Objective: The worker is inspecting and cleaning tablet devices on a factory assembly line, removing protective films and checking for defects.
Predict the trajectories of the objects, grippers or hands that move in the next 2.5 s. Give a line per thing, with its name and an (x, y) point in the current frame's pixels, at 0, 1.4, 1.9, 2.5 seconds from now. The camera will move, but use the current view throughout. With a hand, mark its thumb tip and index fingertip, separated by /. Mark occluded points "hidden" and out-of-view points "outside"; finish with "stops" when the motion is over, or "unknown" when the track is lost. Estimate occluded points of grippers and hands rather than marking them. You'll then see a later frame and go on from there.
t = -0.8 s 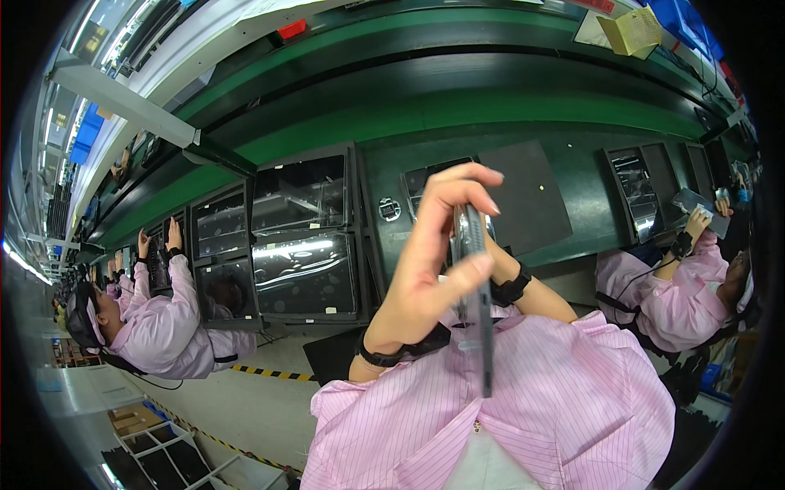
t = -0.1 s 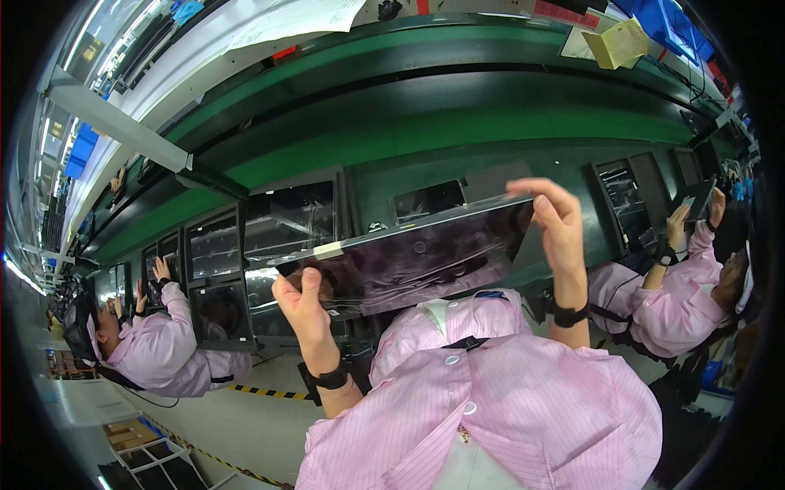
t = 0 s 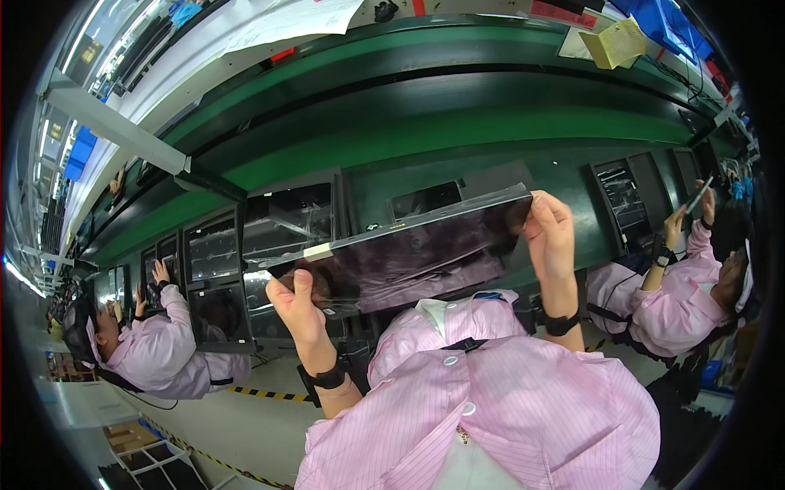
black tablet: (407, 257) (383, 296) (373, 253) (439, 247)
clear protective film: (411, 223) (414, 260) (396, 250) hidden
left hand: (299, 273)/(293, 255) (216, 251)/(282, 256) (248, 233)/(285, 238) (340, 265)/(351, 251)
right hand: (535, 199)/(516, 195) (479, 182)/(470, 189) (485, 304)/(477, 247) (532, 226)/(519, 174)

